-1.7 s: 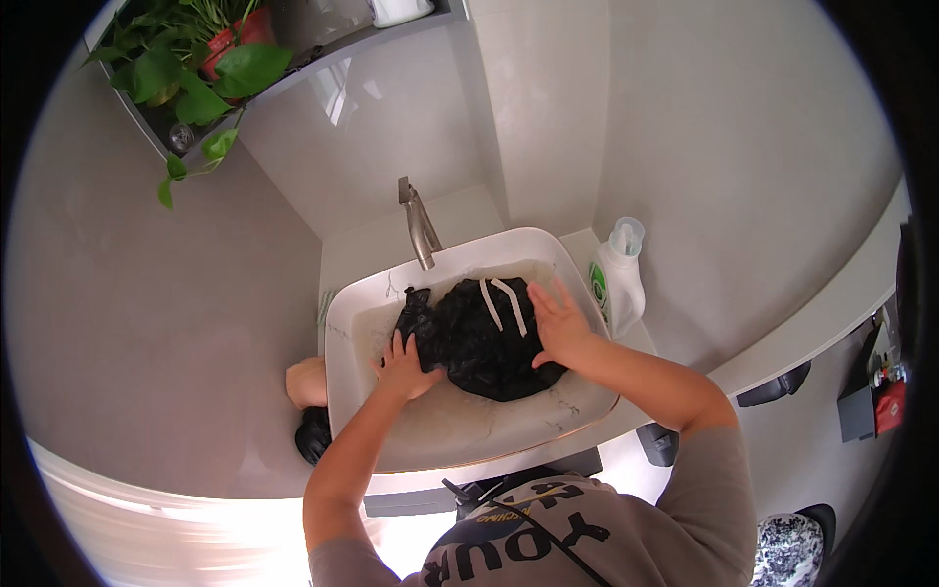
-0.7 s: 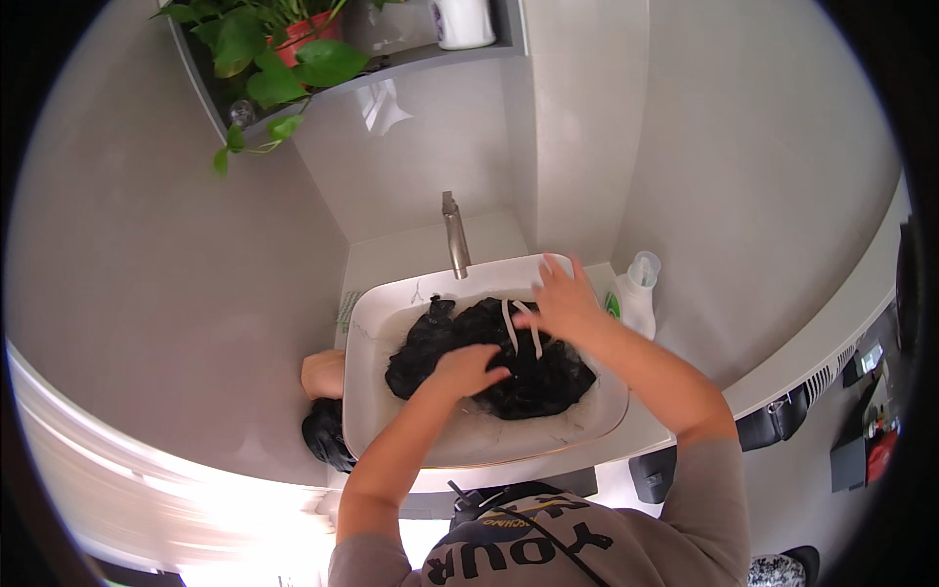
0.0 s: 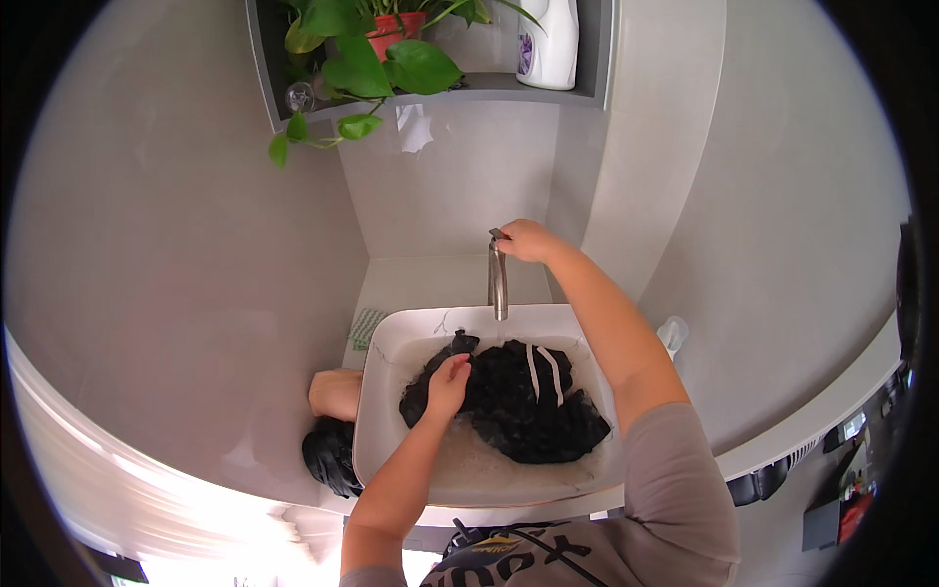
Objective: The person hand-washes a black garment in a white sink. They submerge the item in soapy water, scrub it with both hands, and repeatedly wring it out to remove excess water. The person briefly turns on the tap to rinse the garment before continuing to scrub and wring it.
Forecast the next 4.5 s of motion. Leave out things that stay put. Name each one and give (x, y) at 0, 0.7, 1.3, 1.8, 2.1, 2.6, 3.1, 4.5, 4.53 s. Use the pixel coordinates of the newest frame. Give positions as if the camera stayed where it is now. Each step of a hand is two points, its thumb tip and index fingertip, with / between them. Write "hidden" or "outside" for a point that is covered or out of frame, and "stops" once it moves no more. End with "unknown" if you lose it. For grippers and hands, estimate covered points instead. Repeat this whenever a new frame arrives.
left hand: (466, 363)/(466, 355) (481, 330)/(500, 319) (489, 338)/(502, 343) (464, 360)/(451, 344) (466, 394)/(438, 362) (463, 408)/(456, 394) (487, 396)/(464, 388) (436, 346)/(438, 345) (436, 341)/(441, 340)
right hand: (497, 247)/(507, 247) (505, 307)/(489, 308) (532, 373)/(535, 364) (526, 267)/(548, 258) (509, 244)/(529, 250) (509, 247)/(517, 256) (508, 253)/(509, 259) (494, 349)/(486, 338) (497, 344)/(488, 334)

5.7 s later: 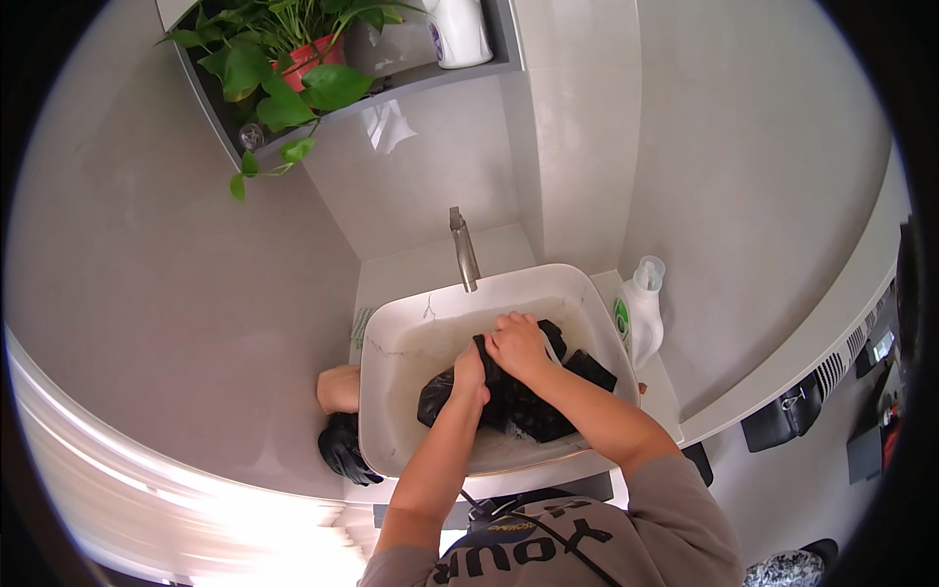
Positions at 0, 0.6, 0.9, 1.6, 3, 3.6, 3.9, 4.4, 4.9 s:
left hand: (475, 337)/(487, 336) (469, 336)/(460, 331) (463, 336)/(460, 338) (434, 330)/(418, 329) (448, 351)/(441, 360) (449, 338)/(458, 331) (447, 336)/(465, 339) (459, 334)/(474, 341) (454, 334)/(458, 329)
right hand: (484, 343)/(494, 347) (525, 290)/(530, 294) (509, 328)/(518, 310) (513, 339)/(514, 312) (509, 350)/(520, 338) (466, 344)/(476, 338) (448, 353)/(460, 355) (466, 333)/(474, 332) (481, 334)/(481, 336)

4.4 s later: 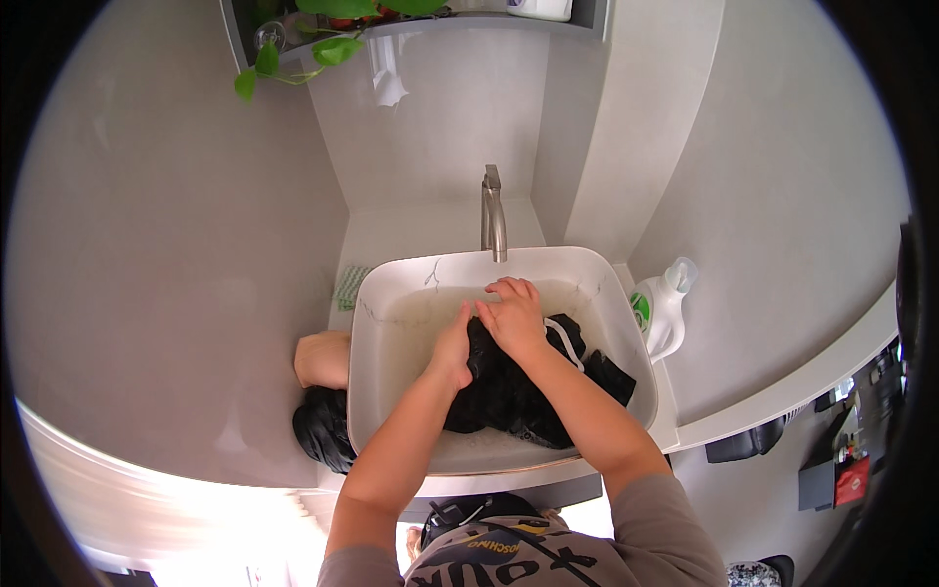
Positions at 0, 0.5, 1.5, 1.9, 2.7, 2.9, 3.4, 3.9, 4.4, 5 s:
left hand: (472, 305)/(482, 314) (468, 304)/(469, 299) (453, 300)/(468, 311) (470, 302)/(456, 287) (459, 302)/(476, 319) (458, 299)/(475, 321) (429, 291)/(457, 303) (487, 304)/(488, 302) (464, 300)/(480, 319) (461, 299)/(478, 326)
right hand: (481, 305)/(489, 305) (497, 308)/(491, 310) (472, 314)/(479, 311) (500, 292)/(499, 304) (461, 329)/(476, 332) (470, 319)/(482, 324) (481, 311)/(490, 313) (512, 286)/(511, 294) (469, 329)/(483, 334) (477, 317)/(491, 322)

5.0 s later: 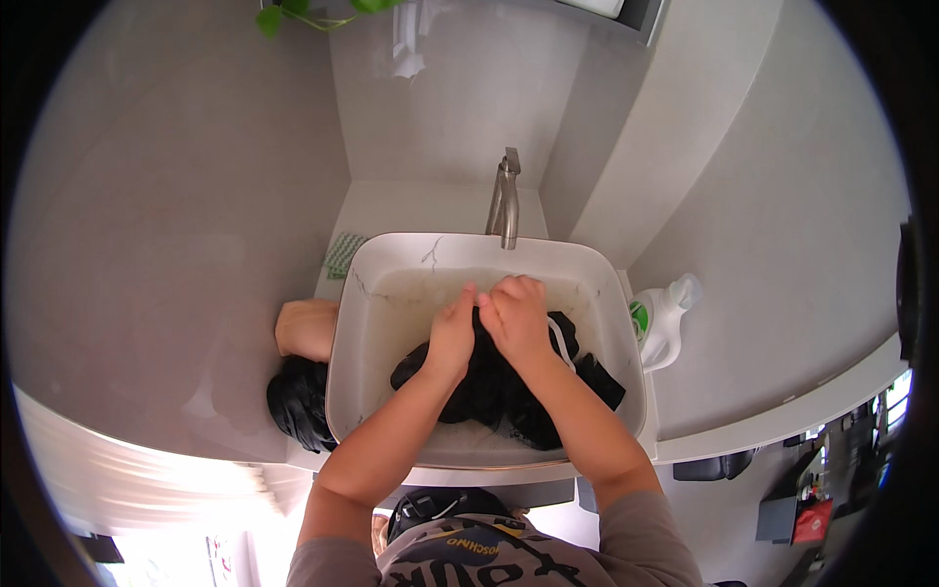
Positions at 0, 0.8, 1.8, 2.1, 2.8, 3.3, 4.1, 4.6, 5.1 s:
black garment with white drawstrings: (505, 382) (506, 384) (507, 375) (503, 370) (509, 380) (518, 368) (512, 369) (513, 373) (514, 382)
left hand: (465, 283)/(479, 314) (471, 283)/(488, 299) (442, 272)/(464, 308) (471, 279)/(465, 296) (474, 290)/(488, 299) (484, 320)/(458, 321) (490, 304)/(485, 301) (474, 287)/(487, 305) (475, 290)/(495, 304)
right hand: (480, 304)/(494, 311) (483, 309)/(494, 315) (492, 304)/(488, 309) (510, 296)/(508, 303) (485, 305)/(496, 307) (591, 253)/(590, 273) (518, 294)/(526, 296) (507, 294)/(518, 301) (478, 308)/(492, 311)

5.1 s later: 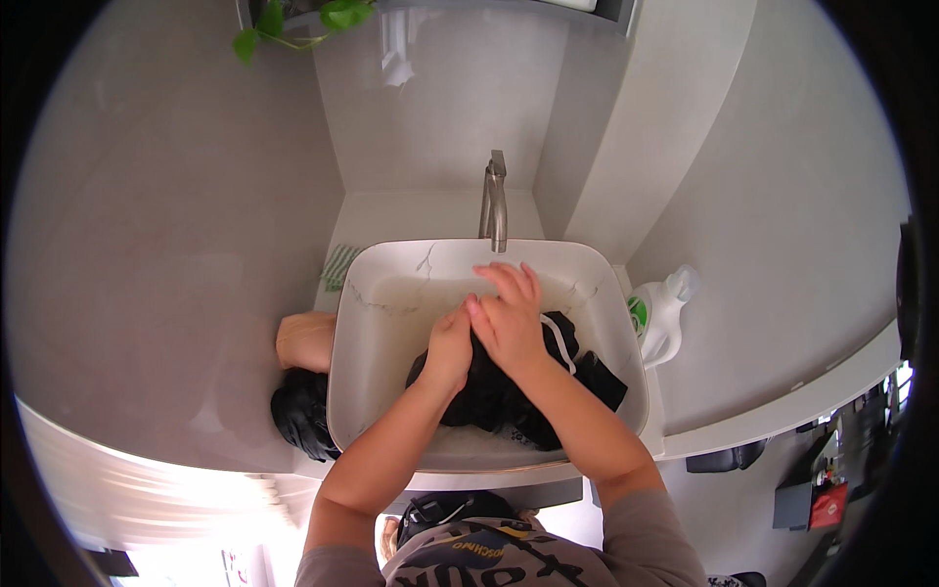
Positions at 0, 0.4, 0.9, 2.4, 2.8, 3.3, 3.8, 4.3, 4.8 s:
black garment with white drawstrings: (508, 384) (511, 381) (505, 378) (506, 389) (504, 384) (502, 372) (505, 387) (521, 365) (501, 337)
left hand: (465, 295)/(485, 309) (451, 297)/(469, 314) (464, 292)/(470, 304) (457, 295)/(478, 310) (444, 292)/(464, 300) (451, 291)/(457, 295) (453, 297)/(471, 307) (498, 335)/(481, 316) (403, 284)/(411, 279)
right hand: (467, 314)/(482, 315) (483, 308)/(485, 305) (488, 298)/(497, 303) (463, 321)/(479, 329) (469, 308)/(482, 313) (490, 300)/(492, 304) (463, 314)/(478, 322) (595, 249)/(590, 267) (585, 250)/(588, 267)

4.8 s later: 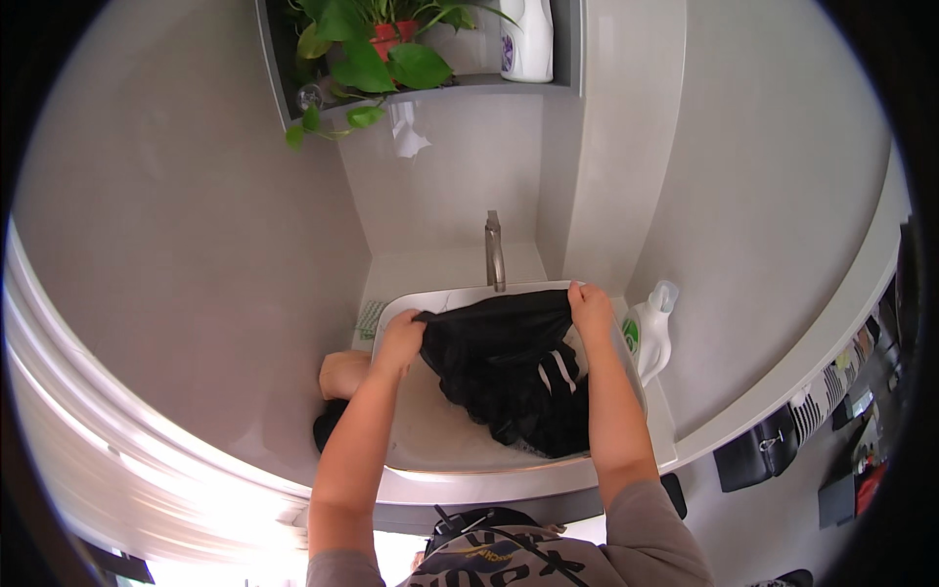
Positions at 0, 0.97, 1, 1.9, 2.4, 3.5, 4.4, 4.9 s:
black garment with white drawstrings: (509, 364) (501, 382) (500, 381) (505, 381) (510, 395) stops
left hand: (423, 325)/(429, 322) (514, 368)/(501, 333) (516, 368)/(501, 334) (479, 327)/(467, 305) (475, 387)/(464, 351) (472, 325)/(483, 326) (494, 331)/(486, 328) (467, 323)/(477, 326)
right hand: (574, 282)/(580, 297) (544, 345)/(553, 317) (537, 353)/(543, 322) (528, 341)/(526, 331) (532, 351)/(531, 339) (504, 321)/(508, 316) (504, 315)/(506, 328) (498, 323)/(509, 331)

